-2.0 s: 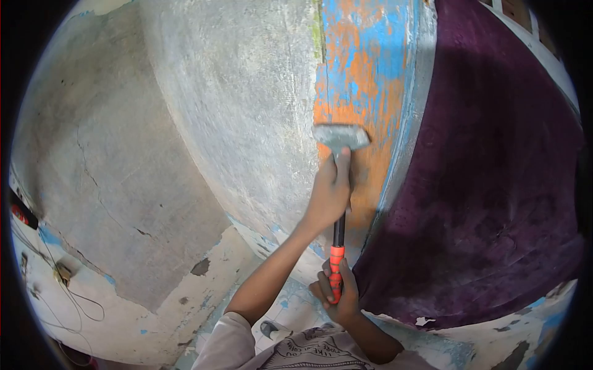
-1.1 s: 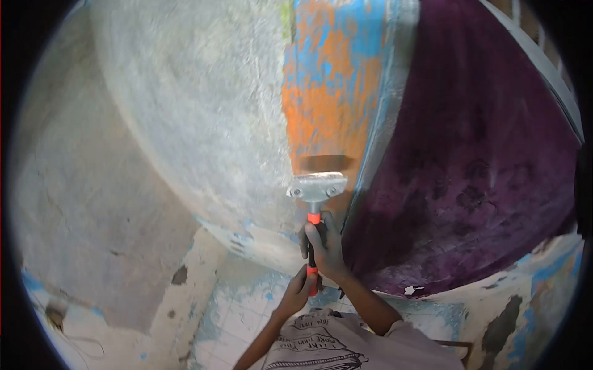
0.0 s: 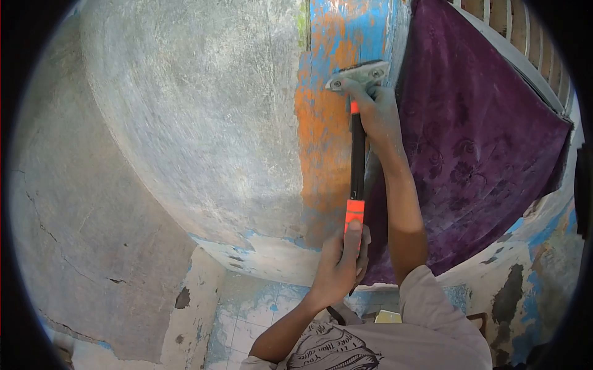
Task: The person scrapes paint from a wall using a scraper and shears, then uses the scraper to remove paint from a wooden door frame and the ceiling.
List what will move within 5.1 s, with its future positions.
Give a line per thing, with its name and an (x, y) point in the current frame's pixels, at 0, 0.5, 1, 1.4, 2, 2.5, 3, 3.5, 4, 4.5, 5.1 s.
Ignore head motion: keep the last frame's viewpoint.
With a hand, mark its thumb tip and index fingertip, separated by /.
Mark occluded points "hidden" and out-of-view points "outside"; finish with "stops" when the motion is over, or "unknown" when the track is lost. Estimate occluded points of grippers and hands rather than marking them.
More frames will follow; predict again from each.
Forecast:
paint scraper with black and orange handle: (358, 159) (362, 154) (364, 161) (366, 164) (369, 180) (364, 182) (362, 185) (364, 180) stops
left hand: (353, 221)/(369, 242) (358, 216)/(372, 238) (361, 223)/(380, 243) (366, 220)/(384, 242) (372, 233)/(381, 254) (368, 234)/(374, 257) (360, 233)/(368, 252) (364, 231)/(370, 256) stops
right hand: (347, 83)/(350, 108) (351, 79)/(353, 104) (349, 90)/(354, 111) (350, 85)/(351, 108) (348, 106)/(352, 121) (346, 114)/(347, 127) (347, 114)/(350, 128) (348, 105)/(349, 120) (347, 104)/(351, 119) (345, 109)/(349, 123) (342, 103)/(345, 117)

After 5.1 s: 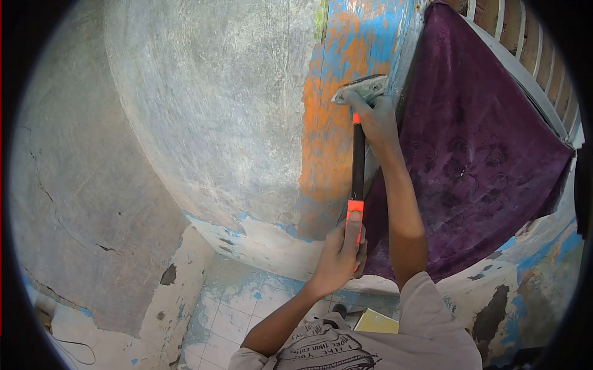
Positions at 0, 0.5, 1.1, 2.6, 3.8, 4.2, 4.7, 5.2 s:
paint scraper with black and orange handle: (359, 165) (352, 155) (355, 155) (360, 154) (362, 154) (361, 146) (364, 154) (365, 140)
left hand: (354, 213)/(358, 243) (348, 203)/(351, 235) (352, 207)/(355, 237) (356, 202)/(359, 235) (356, 196)/(363, 232) (359, 193)/(364, 225) (362, 203)/(367, 232) (363, 191)/(368, 223)
right hand: (348, 95)/(349, 109) (348, 82)/(349, 101) (345, 82)/(347, 100) (352, 77)/(348, 87) (352, 72)/(352, 88) (351, 66)/(350, 80) (355, 79)/(354, 89) (353, 68)/(353, 81)

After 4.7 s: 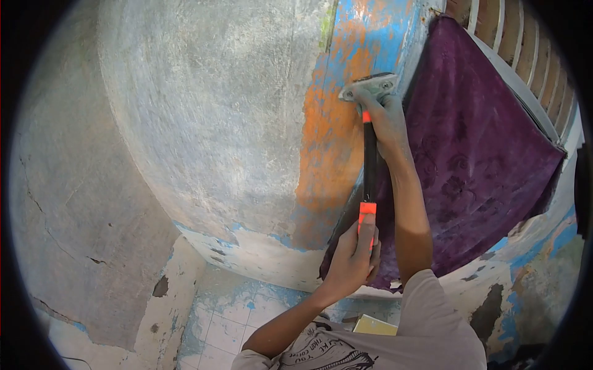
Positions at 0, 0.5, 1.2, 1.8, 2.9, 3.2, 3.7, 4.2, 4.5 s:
paint scraper with black and orange handle: (370, 166) (372, 154) (365, 171) (364, 175) (361, 164) (359, 158) (358, 165) (359, 171) (365, 153)
left hand: (369, 216)/(374, 244) (372, 205)/(376, 236) (365, 221)/(371, 248) (364, 222)/(370, 247) (359, 211)/(366, 240) (354, 204)/(366, 233) (355, 210)/(364, 239) (354, 221)/(359, 250) (363, 202)/(369, 233)
right hand: (359, 90)/(357, 100) (359, 79)/(358, 93) (355, 97)/(359, 119) (353, 106)/(355, 123) (350, 92)/(354, 112) (345, 83)/(351, 103) (346, 93)/(351, 115) (353, 98)/(355, 120) (358, 77)/(358, 101)

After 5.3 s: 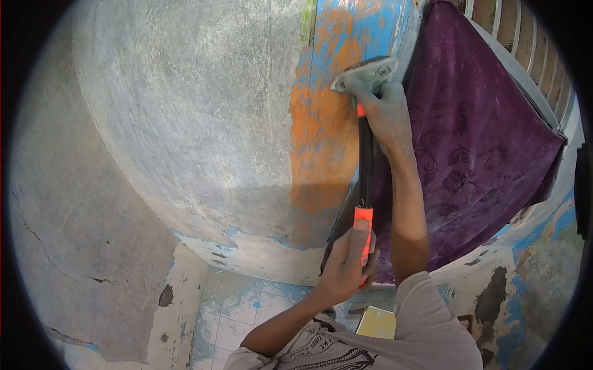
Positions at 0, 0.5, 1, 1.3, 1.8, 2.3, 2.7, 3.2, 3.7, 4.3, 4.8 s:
paint scraper with black and orange handle: (365, 166) (367, 161) (365, 167) (365, 169) (358, 191) (363, 185) (358, 185) (324, 237) (294, 276) (319, 272) (310, 272)
left hand: (359, 218)/(370, 249) (362, 213)/(374, 245) (359, 218)/(370, 248) (360, 221)/(370, 250) (353, 239)/(354, 265) (362, 237)/(360, 263) (355, 232)/(354, 255) (320, 266)/(326, 281) (293, 293)/(300, 305) (310, 290)/(309, 285) (317, 252)/(316, 251)
right hand: (349, 80)/(360, 101) (350, 74)/(362, 99) (348, 79)/(362, 104) (349, 81)/(360, 105) (352, 114)/(354, 131) (359, 101)/(355, 113) (354, 108)/(350, 120) (320, 192)/(324, 201) (287, 264)/(285, 276) (317, 268)/(313, 274) (301, 278)/(301, 278)

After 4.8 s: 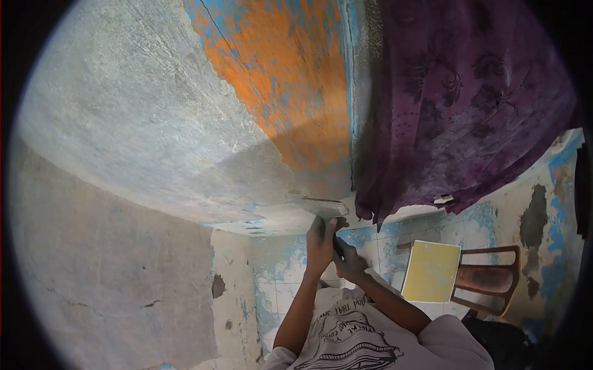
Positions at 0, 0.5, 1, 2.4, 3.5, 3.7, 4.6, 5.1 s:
paint scraper with black and orange handle: (335, 240) (345, 223) (357, 203) (379, 206) (389, 225) (396, 223) (318, 266) (345, 216)
left hand: (334, 220)/(335, 215) (333, 204)/(351, 201) (343, 189)/(363, 197) (342, 184)/(370, 188) (358, 190)/(373, 201) (373, 198)/(388, 206) (307, 253)/(307, 245) (357, 241)/(353, 248)
right hand: (328, 249)/(328, 247) (336, 250)/(338, 255) (352, 230)/(357, 235) (408, 236)/(401, 218) (419, 271)/(417, 245) (427, 246)/(420, 237) (313, 273)/(311, 266) (339, 187)/(338, 203)

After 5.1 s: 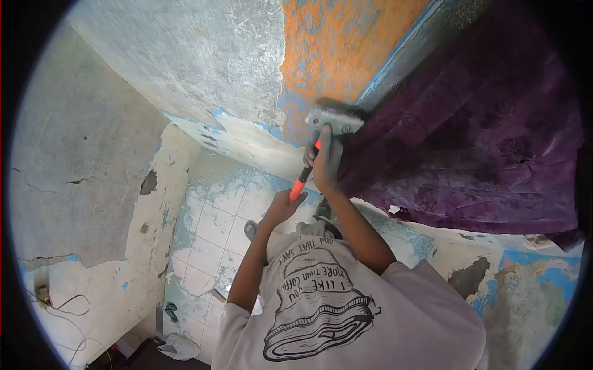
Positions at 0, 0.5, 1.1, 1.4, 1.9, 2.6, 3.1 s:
right hand: (324, 129)/(313, 145) (325, 124)/(319, 142) (325, 117)/(320, 138) (325, 122)/(321, 143) (329, 108)/(325, 129) (329, 120)/(321, 137) (327, 116)/(321, 135)

